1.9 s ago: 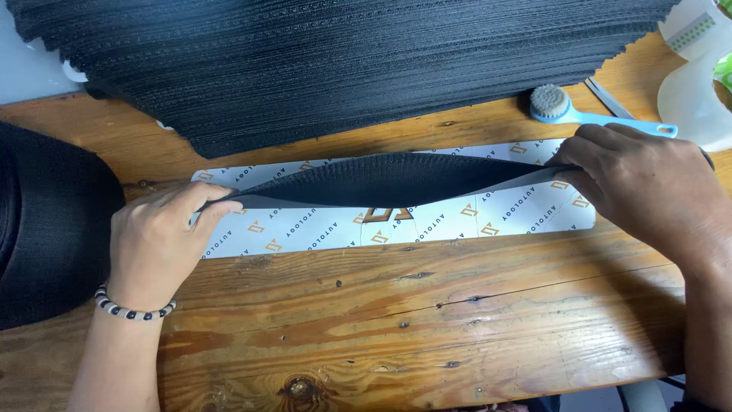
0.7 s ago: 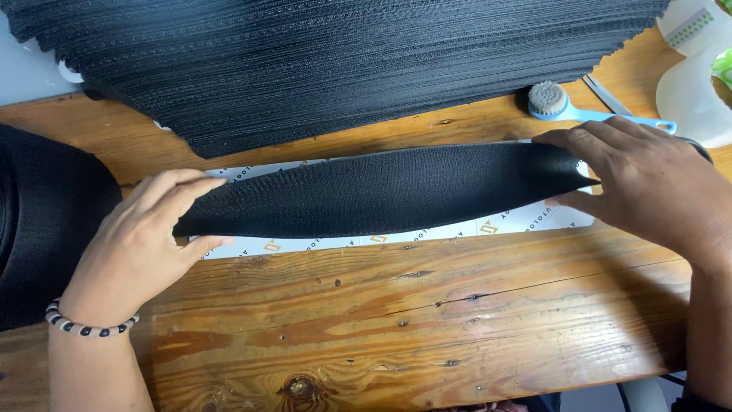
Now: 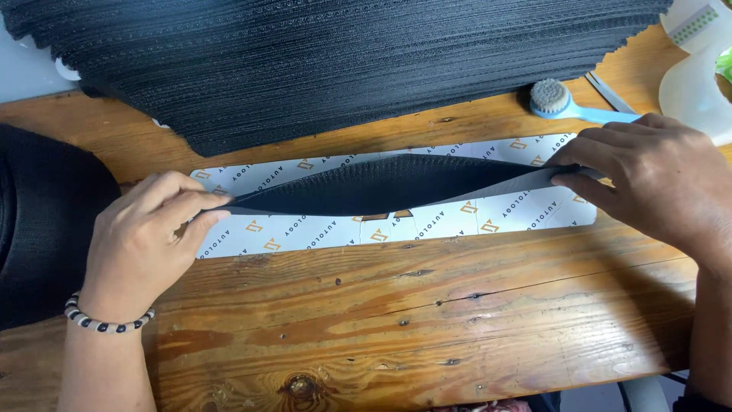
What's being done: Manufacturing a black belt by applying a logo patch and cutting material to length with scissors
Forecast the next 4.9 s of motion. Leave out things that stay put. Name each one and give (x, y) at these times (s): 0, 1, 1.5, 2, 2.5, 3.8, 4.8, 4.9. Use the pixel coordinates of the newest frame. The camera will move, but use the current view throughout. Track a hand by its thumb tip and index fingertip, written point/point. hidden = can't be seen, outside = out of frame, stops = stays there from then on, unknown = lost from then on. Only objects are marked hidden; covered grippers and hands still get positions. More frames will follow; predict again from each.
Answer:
black fabric strip: (389, 187) (385, 197) (385, 206) (383, 206) (385, 194) (382, 207) (382, 197) (382, 196)
left hand: (223, 208)/(225, 200) (232, 249)/(236, 177) (240, 242)/(223, 198) (253, 248)/(255, 191) (267, 230)/(252, 212) (271, 234)/(253, 216) (238, 234)/(216, 199) (231, 238)/(214, 195)
right hand: (558, 173)/(560, 161) (535, 225)/(528, 144) (532, 207)/(538, 163) (515, 222)/(504, 164) (513, 194)/(519, 181) (504, 200)/(516, 183) (542, 191)/(548, 146) (544, 189)/(553, 145)

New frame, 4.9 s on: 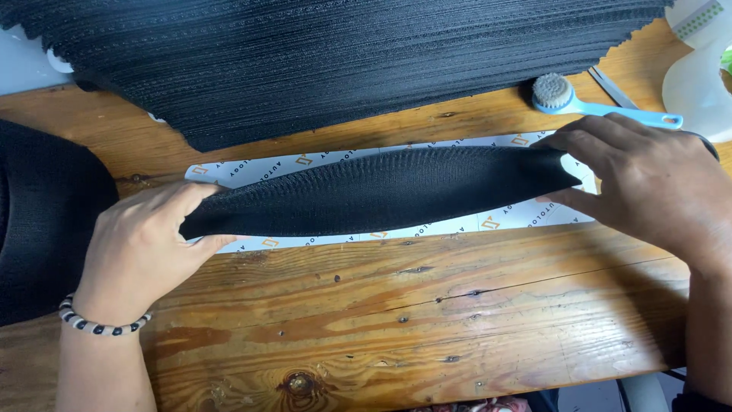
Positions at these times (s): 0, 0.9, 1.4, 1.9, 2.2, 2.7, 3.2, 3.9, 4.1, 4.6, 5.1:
black fabric strip: (381, 192) (385, 186) (392, 185) (391, 192) (387, 190) (388, 187) (391, 181) (381, 188) (376, 190) (380, 187) (365, 182)
left hand: (229, 235)/(211, 191) (249, 221)/(229, 208) (252, 224)/(231, 203) (246, 232)/(238, 190) (259, 249)/(255, 163) (257, 226)/(247, 189) (256, 217)/(248, 201) (252, 237)/(256, 165) (252, 238)/(254, 172) (261, 232)/(254, 178) (263, 233)/(256, 167)
right hand: (545, 185)/(554, 142) (551, 173)/(567, 164) (560, 163)/(570, 157) (557, 178)/(565, 147) (548, 209)/(547, 131) (551, 181)/(567, 147) (555, 169)/(570, 155) (556, 185)/(561, 143) (552, 179)/(565, 150) (557, 171)/(571, 153) (556, 161)/(566, 139)

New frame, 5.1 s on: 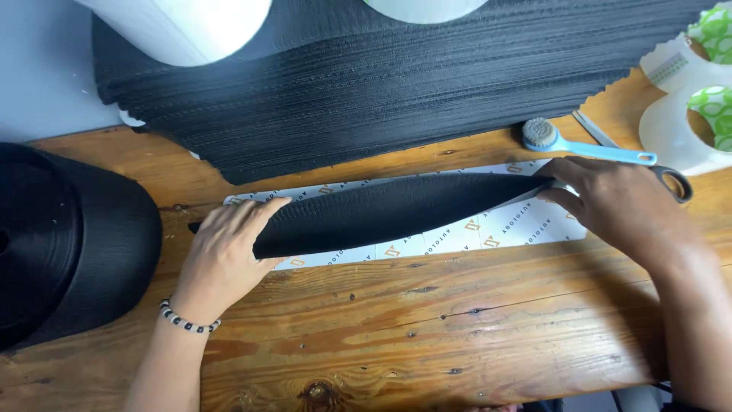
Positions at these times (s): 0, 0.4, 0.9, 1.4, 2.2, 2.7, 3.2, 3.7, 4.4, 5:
black fabric strip: (377, 212) (374, 202) (371, 194) (378, 205) (385, 195) (386, 201) (388, 196) (391, 198) (392, 203) (391, 205)
left hand: (288, 256)/(284, 200) (285, 248)/(281, 192) (291, 248)/(279, 192) (292, 273)/(277, 192) (265, 239)/(244, 207) (253, 251)/(250, 210) (243, 233)/(240, 225) (238, 233)/(234, 230) (246, 248)/(240, 213) (249, 272)/(233, 190)
right hand: (544, 194)/(553, 174) (539, 184)/(542, 157) (535, 180)/(545, 149) (540, 191)/(541, 157) (565, 181)/(572, 161) (561, 182)/(578, 155) (561, 183)/(565, 163) (564, 183)/(569, 166) (565, 190)/(570, 162) (559, 226)/(558, 140)

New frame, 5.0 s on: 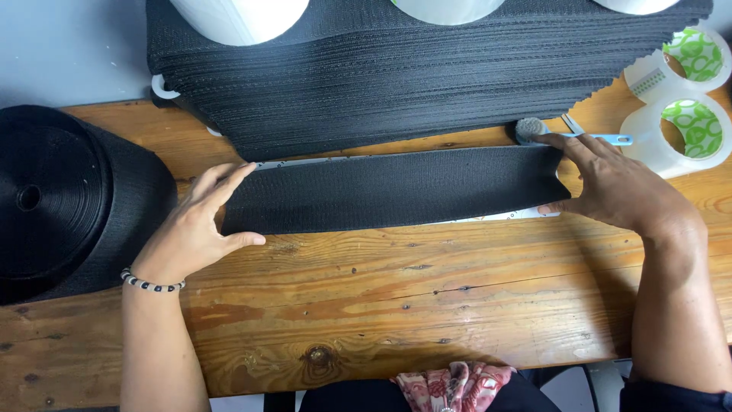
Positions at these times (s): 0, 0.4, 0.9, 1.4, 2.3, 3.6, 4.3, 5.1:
left hand: (260, 241)/(251, 164) (262, 240)/(250, 161) (268, 229)/(262, 166) (271, 228)/(269, 169) (273, 226)/(272, 170) (436, 172)/(460, 153) (440, 169)/(466, 161) (446, 166)/(474, 161)
right hand: (541, 215)/(545, 139) (542, 224)/(537, 141) (510, 172)/(504, 162) (463, 175)/(464, 168) (567, 156)/(569, 159) (510, 196)/(516, 186) stops

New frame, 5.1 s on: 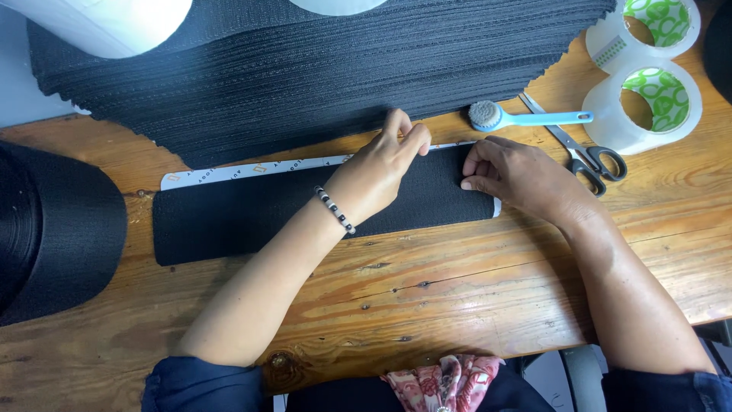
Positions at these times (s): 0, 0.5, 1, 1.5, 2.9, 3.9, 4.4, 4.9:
left hand: (394, 160)/(418, 155) (399, 164)/(425, 158) (380, 167)/(399, 136) (388, 165)/(404, 155) (411, 163)/(433, 152) (387, 165)/(405, 151) (387, 164)/(408, 158) (403, 161)/(427, 156)

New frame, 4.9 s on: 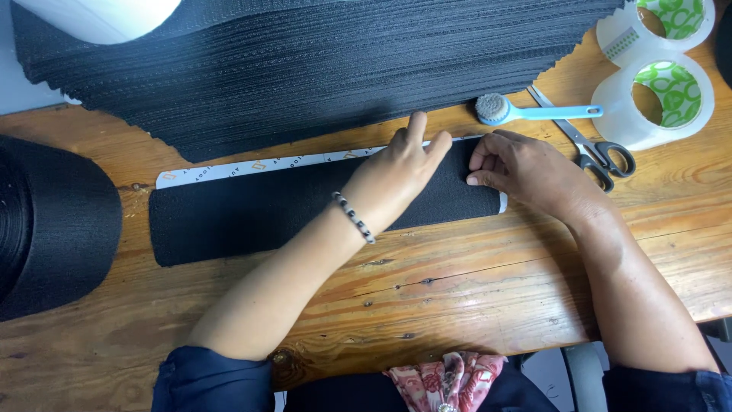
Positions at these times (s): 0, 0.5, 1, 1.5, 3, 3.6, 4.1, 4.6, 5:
light blue brush: (531, 112) (531, 112) (531, 112) (531, 112) (439, 170) (476, 126) (486, 123) (463, 141) (465, 133)
left hand: (408, 154)/(432, 149) (422, 153)/(440, 148) (404, 154)/(433, 147) (373, 248)/(368, 183) (367, 238)/(369, 186) (366, 240)/(371, 189) (367, 240)/(371, 189) (363, 227)/(355, 168) (361, 222)/(355, 170)
right hand: (471, 182)/(478, 166) (472, 182)/(478, 167) (474, 184)/(479, 168) (482, 151)/(489, 146) (435, 186)/(426, 166) (468, 136)/(469, 121) (475, 131)/(483, 116) (445, 147)/(469, 143) (459, 141)/(470, 131)

